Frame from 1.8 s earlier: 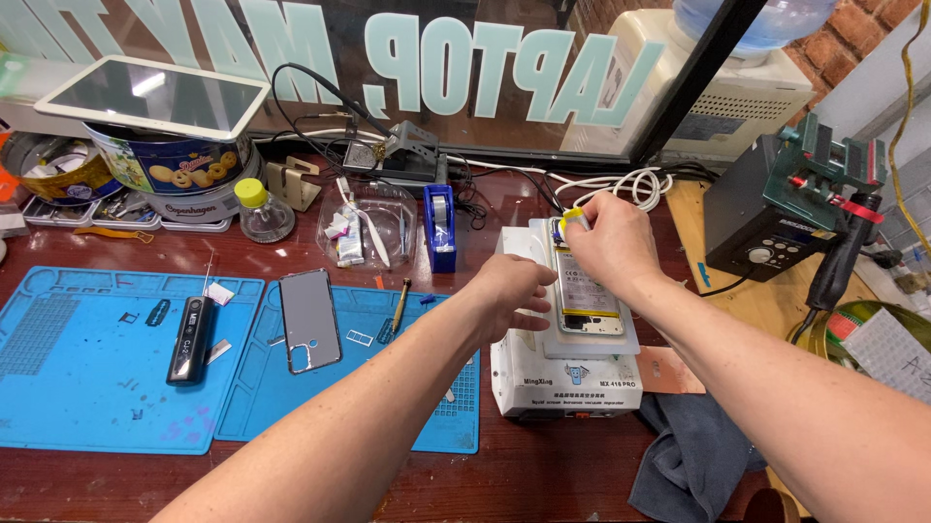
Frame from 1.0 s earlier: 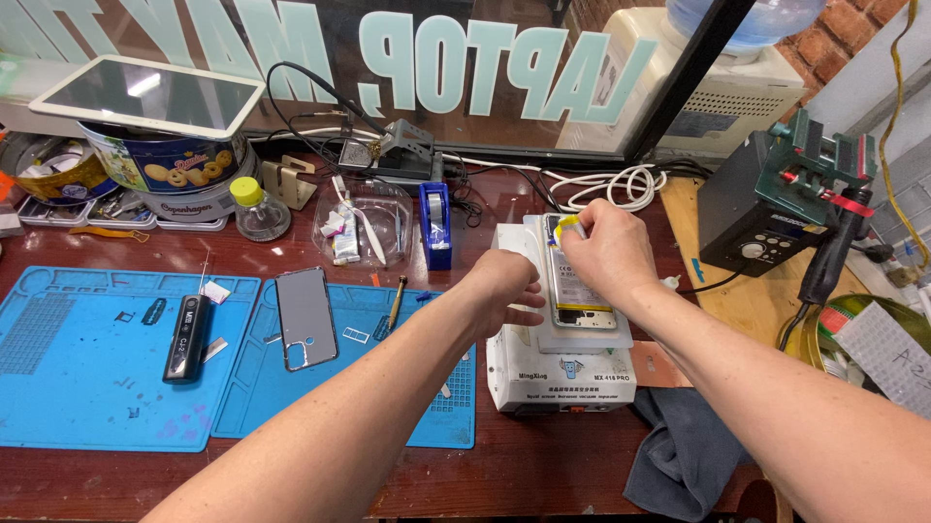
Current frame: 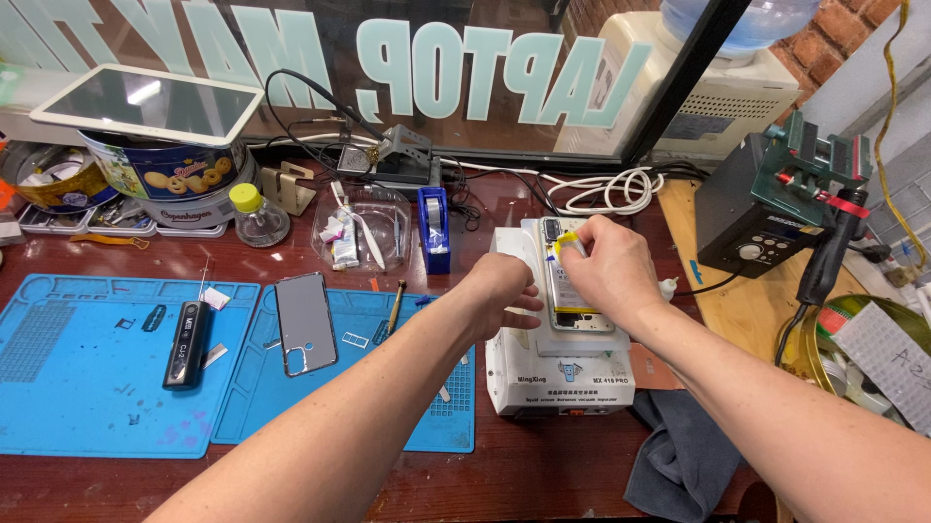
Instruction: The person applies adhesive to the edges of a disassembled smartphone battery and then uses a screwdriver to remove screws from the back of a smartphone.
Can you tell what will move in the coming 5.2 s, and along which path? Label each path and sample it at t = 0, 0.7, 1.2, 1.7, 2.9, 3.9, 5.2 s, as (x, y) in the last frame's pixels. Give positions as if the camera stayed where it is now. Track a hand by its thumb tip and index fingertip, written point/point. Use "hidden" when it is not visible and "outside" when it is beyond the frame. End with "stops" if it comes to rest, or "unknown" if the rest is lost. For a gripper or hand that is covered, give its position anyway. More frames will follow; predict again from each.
small yellow glue bottle with blue nozzle: (567, 244) (566, 258) (566, 267) (569, 278) (573, 297) (638, 284) (619, 258)
left hand: (525, 278)/(529, 277) (524, 279)/(527, 277) (522, 278)/(529, 280) (522, 278)/(528, 281) (523, 281)/(528, 280) (554, 286)/(514, 258) (553, 297)/(517, 249)
right hand: (566, 248)/(577, 249) (567, 263)/(579, 264) (567, 273)/(582, 272) (569, 285)/(583, 283) (575, 304)/(588, 300) (629, 278)/(634, 283) (617, 256)/(625, 260)

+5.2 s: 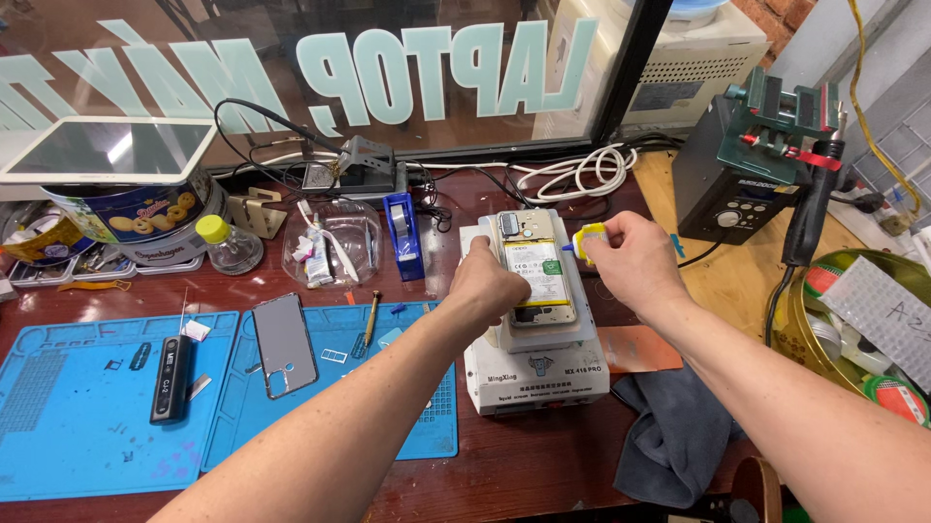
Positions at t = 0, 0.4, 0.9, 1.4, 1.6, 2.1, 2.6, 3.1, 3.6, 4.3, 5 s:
small yellow glue bottle with blue nozzle: (588, 243) (592, 250) (596, 267) (605, 293) (607, 299) (603, 305) (487, 254) (338, 263) (355, 236) (353, 234) (381, 232)
small blue glue cap: (399, 308) (399, 308) (399, 308) (399, 308) (399, 308) (399, 308) (399, 308) (399, 308) (449, 280) (339, 176) (375, 170)
left hand: (523, 291)/(486, 246) (523, 291)/(485, 245) (523, 292)/(485, 243) (525, 294)/(487, 246) (527, 293)/(489, 246) (521, 295)/(483, 246) (478, 220)/(513, 233) (335, 233)/(349, 247) (345, 218)/(363, 233) (350, 226)/(367, 232) (380, 224)/(395, 232)
right hand: (584, 241)/(594, 244) (589, 249)/(599, 251) (596, 267)/(603, 269) (603, 291)/(612, 293) (607, 297)/(617, 301) (601, 305)/(611, 308) (512, 265)/(500, 233) (413, 247)/(414, 247) (456, 282)/(455, 270) (365, 163)/(373, 155) (401, 159)/(405, 152)

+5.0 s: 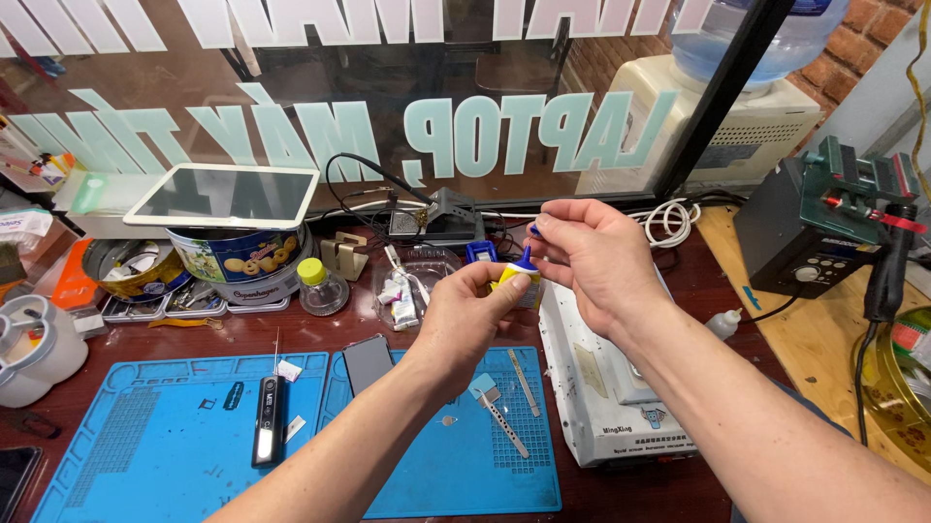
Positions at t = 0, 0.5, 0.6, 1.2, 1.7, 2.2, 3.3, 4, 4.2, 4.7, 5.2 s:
small yellow glue bottle with blue nozzle: (521, 283) (525, 284) (525, 285) (526, 291) (488, 282) (455, 344) (256, 336) hidden hidden hidden (250, 340)
small blue glue cap: (534, 230) (542, 235) (546, 232) (543, 241) (506, 266) (471, 334) hidden hidden hidden hidden (225, 348)
gray phone back cover: (370, 363) (370, 363) (370, 363) (370, 363) (370, 363) (370, 363) (370, 357) (319, 365) (284, 359) (129, 303) (266, 250)
black electric screwdriver tool: (271, 421) (271, 421) (271, 421) (271, 421) (271, 421) (271, 421) (271, 421) (271, 421) (271, 421) (281, 398) (368, 324)
left hand: (524, 277)/(530, 284) (528, 277)/(534, 284) (528, 277)/(534, 284) (531, 283)/(536, 289) (495, 288)/(497, 291) (467, 349)/(465, 353) (255, 342)/(220, 327) (317, 336)/(324, 321) (283, 359)/(296, 352) (160, 319)/(211, 298) (295, 238)/(316, 218)
right hand: (546, 218)/(543, 211) (551, 225)/(551, 217) (560, 221)/(559, 213) (552, 228)/(549, 222) (514, 253)/(507, 245) (466, 315)/(486, 336) (380, 403)/(395, 322) (386, 362)/(291, 329) (337, 359)/(257, 307) (298, 406)/(323, 357) (385, 290)/(402, 307)

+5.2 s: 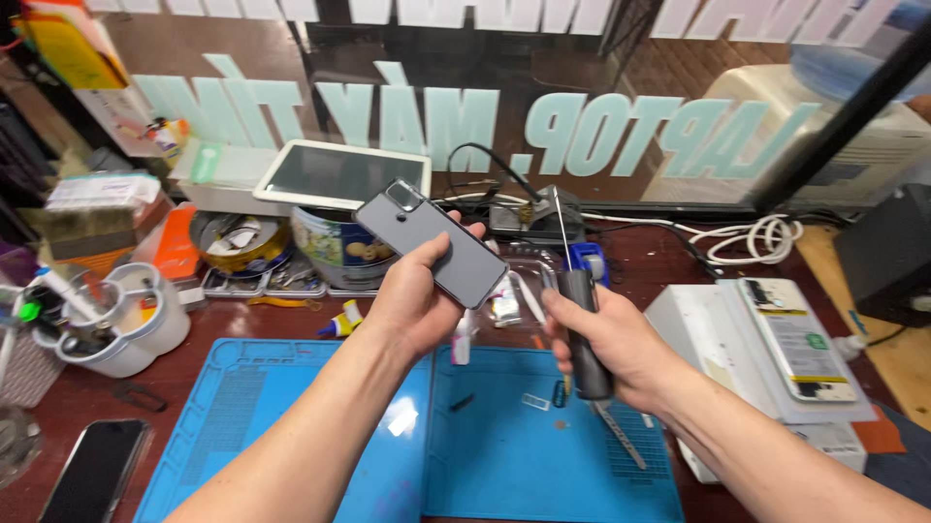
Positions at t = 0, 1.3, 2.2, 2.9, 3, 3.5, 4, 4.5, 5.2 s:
gray phone back cover: (431, 243) (622, 229) (672, 236) (686, 237) (680, 239) (675, 249) (675, 253) (676, 257) (674, 261)
black electric screwdriver tool: (585, 334) (778, 400) (769, 401) (792, 409) (786, 409) (776, 413) (772, 416) stops
left hand: (445, 231)/(462, 211) (533, 221)/(551, 216) (557, 233)/(577, 231) (562, 232)/(582, 234) (562, 234)/(582, 235) (560, 241)/(582, 242) stops
right hand: (547, 293)/(554, 311) (658, 335)/(624, 294) (651, 341)/(613, 300) (667, 348)/(626, 305) (668, 352)/(624, 308) (658, 349)/(619, 311) (657, 355)/(615, 315) (653, 352)/(610, 312) (652, 352)/(619, 318)

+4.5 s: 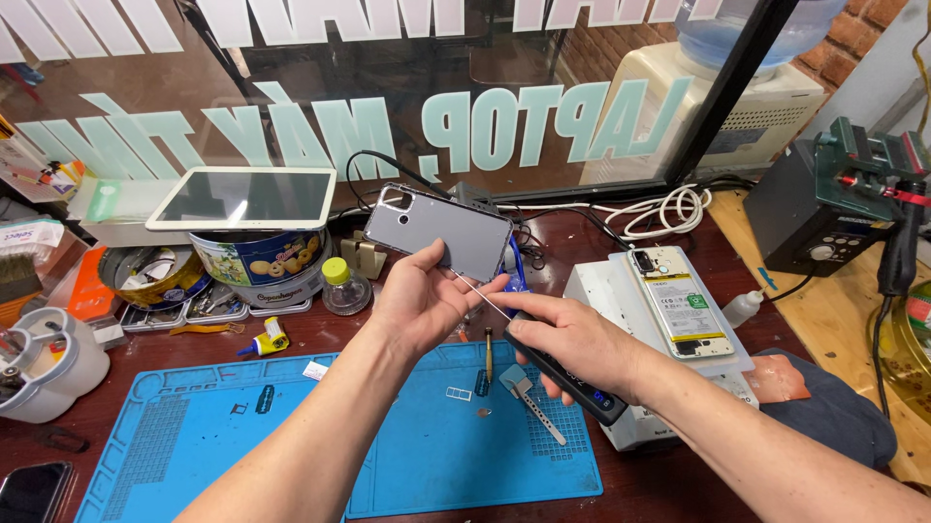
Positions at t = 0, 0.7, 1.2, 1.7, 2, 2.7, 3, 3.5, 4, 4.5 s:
gray phone back cover: (438, 232) (440, 237) (444, 231) (483, 277) (464, 312) (428, 264) (435, 259) stops
black electric screwdriver tool: (567, 369) (575, 371) (584, 373) (555, 306) (553, 314) (576, 358) stops
left hand: (439, 240)/(471, 237) (439, 239)/(471, 236) (446, 239)/(477, 237) (460, 312)/(465, 317) (406, 286)/(425, 298) (398, 278)/(402, 271) (406, 272)/(409, 263) stops
right hand: (514, 327)/(485, 296) (518, 328)/(498, 300) (533, 333)/(501, 301) (518, 284)/(535, 250) (513, 306)/(510, 267) (518, 326)/(502, 297) stops

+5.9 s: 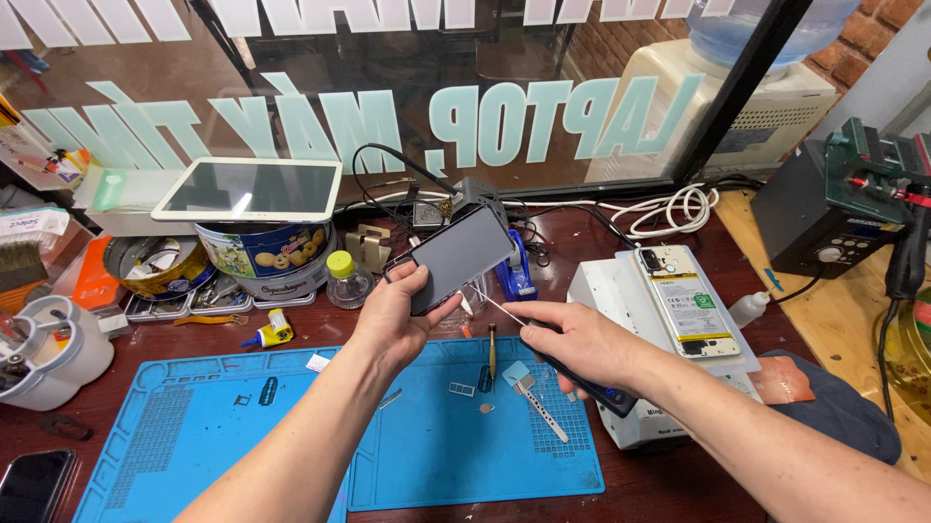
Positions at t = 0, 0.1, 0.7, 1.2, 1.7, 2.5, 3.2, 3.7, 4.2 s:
gray phone back cover: (449, 259) (455, 258) (459, 247) (459, 328) (478, 358) (447, 355) (447, 355) (481, 349) (483, 315)
black electric screwdriver tool: (579, 368) (591, 362) (618, 338) (591, 385) (564, 380) (496, 356) (633, 376) (621, 383) (589, 367)
left hand: (423, 268)/(427, 260) (426, 267)/(431, 259) (425, 248)/(434, 243) (430, 335)/(433, 327) (454, 356)/(474, 350) (383, 336)/(390, 333) (537, 335)/(540, 324) (463, 358)/(455, 325) (475, 313)/(469, 317)
right hand: (520, 331)/(501, 309) (526, 331)/(509, 308) (555, 331)/(522, 310) (537, 328)/(529, 315) (508, 383)/(486, 351) (490, 378)/(474, 342) (588, 339)/(594, 312) (580, 352)/(575, 327) (544, 324)/(534, 316)

